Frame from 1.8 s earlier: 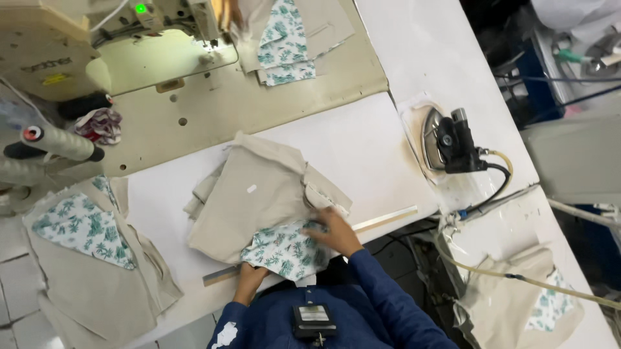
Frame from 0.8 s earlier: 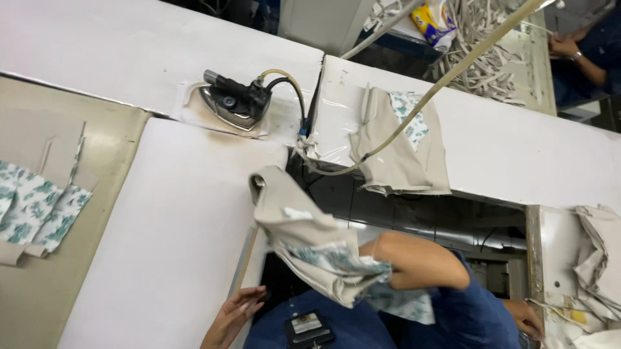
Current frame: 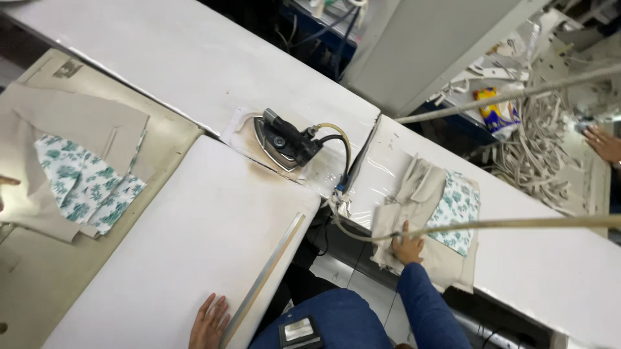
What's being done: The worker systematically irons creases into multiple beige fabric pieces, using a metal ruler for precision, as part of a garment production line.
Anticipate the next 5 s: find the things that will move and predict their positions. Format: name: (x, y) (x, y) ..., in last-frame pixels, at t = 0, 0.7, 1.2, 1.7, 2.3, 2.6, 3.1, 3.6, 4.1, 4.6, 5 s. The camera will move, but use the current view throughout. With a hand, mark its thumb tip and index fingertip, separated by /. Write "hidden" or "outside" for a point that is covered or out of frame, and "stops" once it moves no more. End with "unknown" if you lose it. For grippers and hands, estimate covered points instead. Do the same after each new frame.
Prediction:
beige garment piece with leaf-print pockets: (434, 225) hidden hidden hidden (359, 210) stops
beige garment piece with leaf-print pockets: outside outside outside outside outside outside outside (135, 303) (151, 298) stops
long metal ruler: (264, 278) (264, 278) (264, 278) (264, 278) (264, 278) (264, 278) (264, 278) (264, 278) (243, 284) (201, 299) (207, 296)
left hand: (216, 313)/(216, 298) outside outside outside outside outside outside outside (241, 312)/(240, 315) (201, 321)/(176, 334) (270, 248)/(264, 241)
right hand: (395, 236)/(410, 221) (283, 287)/(288, 291) outside outside (278, 191)/(274, 185) (248, 158)/(241, 149) (200, 153)/(198, 144) (263, 213)/(264, 200) (281, 243)/(275, 242) (271, 229)/(265, 224) (283, 220)/(279, 215)

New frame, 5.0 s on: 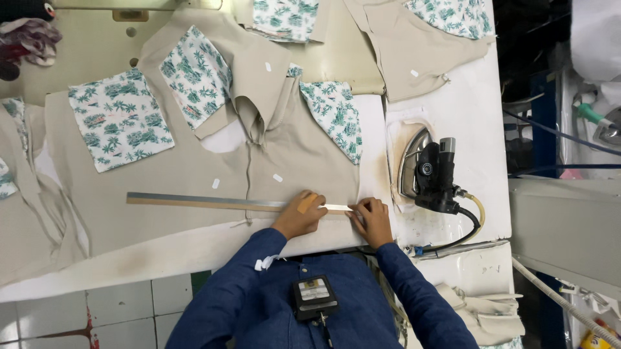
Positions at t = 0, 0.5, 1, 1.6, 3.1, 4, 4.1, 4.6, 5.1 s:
long metal ruler: (254, 206) (251, 208) (254, 207) (260, 206) (263, 207) (252, 205) (252, 205) (252, 205) (233, 212)
black and steel steam iron: (429, 173) (429, 173) (424, 165) (379, 225) (286, 236) (234, 232) (223, 233) (179, 240) (126, 248)
left hand: (320, 225)/(323, 217) (335, 218)/(336, 217) (333, 215)/(336, 216) (334, 214)/(334, 216) (252, 214)/(249, 217) (216, 221)/(211, 223) (210, 223)/(203, 224) (183, 232)/(174, 232) (127, 245)/(123, 245)
right hand: (350, 219)/(351, 212) (347, 218)/(352, 211) (434, 146)/(450, 151) (375, 239)/(386, 236) (287, 247)/(302, 243) (237, 250)/(258, 239) (225, 251)/(248, 239) (182, 254)/(210, 243) (141, 258)/(171, 243)

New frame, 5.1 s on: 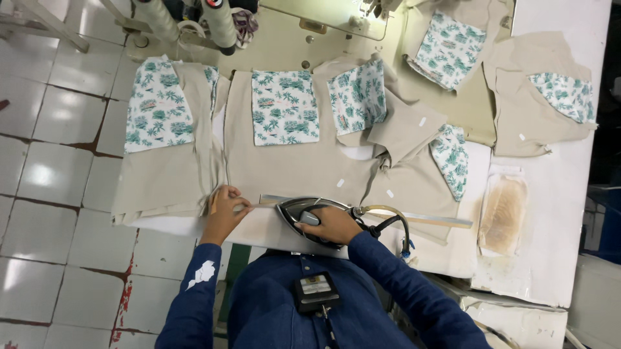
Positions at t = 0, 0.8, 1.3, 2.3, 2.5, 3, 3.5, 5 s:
beige garment piece with leaf-print pockets: (347, 165) (347, 165) (347, 165) (347, 165) (347, 165) (347, 165) (344, 154) (406, 211)
long metal ruler: (361, 211) (343, 207) (343, 206) (379, 207) (385, 208) (375, 226) (415, 241) (415, 241)
black and steel steam iron: (316, 219) (267, 209) (250, 211) (439, 269) (474, 277) (507, 223) (522, 228) (522, 228)
left hand: (254, 212)/(249, 212) (230, 207)/(224, 204) (181, 250)/(179, 246) (342, 209)/(341, 203) (348, 211)/(346, 210) (329, 231)/(331, 227) (282, 92)/(275, 67) (415, 148)/(406, 141)
right hand: (296, 229)/(308, 223) (243, 227)/(262, 218) (222, 223)/(249, 220) (447, 251)/(440, 274) (491, 255)/(477, 276) (531, 201)/(531, 220) (351, 160)/(343, 128) (435, 261)/(434, 263)

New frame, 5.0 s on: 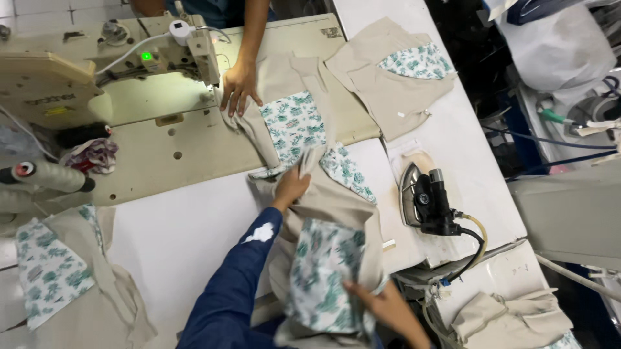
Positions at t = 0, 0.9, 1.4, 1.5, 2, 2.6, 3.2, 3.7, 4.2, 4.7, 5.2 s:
beige garment piece with leaf-print pockets: (325, 242) (262, 263) (262, 201) (260, 203) (260, 198) (253, 202) (261, 223) (265, 229) stops
long metal ruler: (272, 291) (272, 291) (272, 291) (272, 291) (272, 291) (272, 291) (272, 291) (291, 305) (267, 281) (287, 264) (291, 263)
left hand: (308, 180)/(301, 176) (149, 260)/(133, 265) (183, 261)/(147, 272) unknown
right hand: (351, 288)/(355, 287) (383, 176)/(375, 155) (339, 203)/(344, 192) (338, 208)/(341, 202) (359, 181)/(353, 194) (354, 152)/(353, 154) (382, 223)/(392, 221) (317, 301)/(317, 291) (330, 265)/(327, 258) (376, 252)/(376, 247) (378, 255)/(382, 243)

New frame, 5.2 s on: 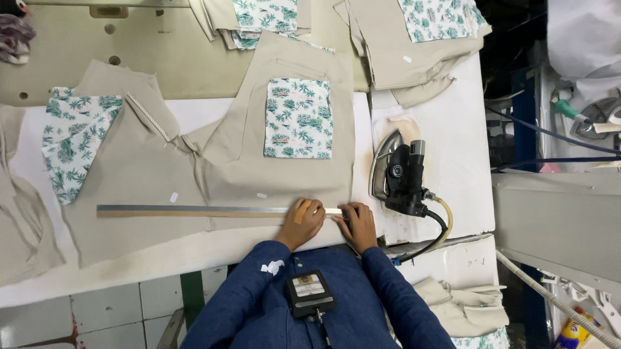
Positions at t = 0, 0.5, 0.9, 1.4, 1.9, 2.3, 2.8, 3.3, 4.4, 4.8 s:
long metal ruler: (228, 211) (233, 213) (231, 210) (230, 213) (230, 214) (227, 216) (226, 218) (225, 216) (181, 223) (180, 222)
black and steel steam iron: (399, 174) (399, 174) (401, 177) (367, 233) (322, 236) (276, 238) (256, 239) (228, 236) (205, 240) (183, 246)
left hand: (325, 220)/(323, 220) (325, 221)/(328, 222) (325, 220)/(328, 222) (321, 222)/(322, 220) (263, 226)/(256, 225) (240, 228)/(232, 226) (215, 229)/(212, 229) (194, 224)/(193, 215) (172, 239)/(168, 240) (149, 247)/(140, 248)
right hand: (334, 222)/(341, 211) (374, 194)/(374, 177) (417, 152)/(408, 170) (354, 241)/(364, 238) (309, 255)/(316, 241) (260, 258)/(275, 245) (236, 258)/(257, 247) (200, 257)/(228, 246) (185, 269)/(213, 254) (158, 275)/(191, 260)

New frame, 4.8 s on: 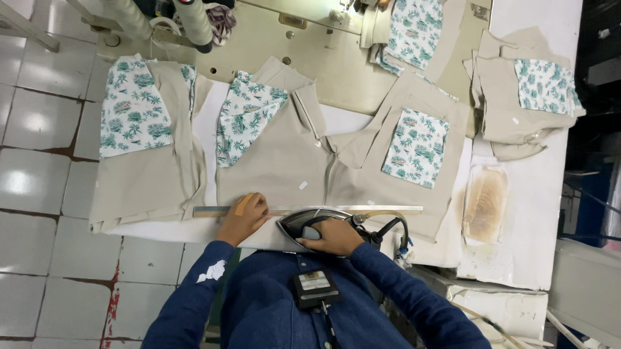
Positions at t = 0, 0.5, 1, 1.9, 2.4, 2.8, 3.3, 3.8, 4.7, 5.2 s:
long metal ruler: (309, 209) (309, 209) (304, 210) (307, 210) (307, 210) (307, 213) (322, 244) (318, 237) stops
black and steel steam iron: (318, 231) (284, 227) (269, 226) (221, 221) (345, 237) (452, 269) (490, 211) (498, 214) stops
left hand: (270, 223)/(262, 221) (243, 221)/(235, 221) (221, 220)/(216, 222) (147, 266)/(147, 262) (282, 196)/(286, 188) (317, 217)/(316, 216) (346, 254)/(347, 242) (332, 237)/(331, 229) (316, 216)/(310, 205) (313, 212)/(309, 205)
right hand: (300, 249)/(315, 244) (260, 243)/(279, 237) (245, 245)/(264, 233) (188, 246)/(214, 236) (330, 231)/(341, 231) (470, 250)/(458, 270) (513, 190)/(517, 204) (361, 210)/(362, 210) (366, 208)/(368, 208) (369, 208)/(371, 206)

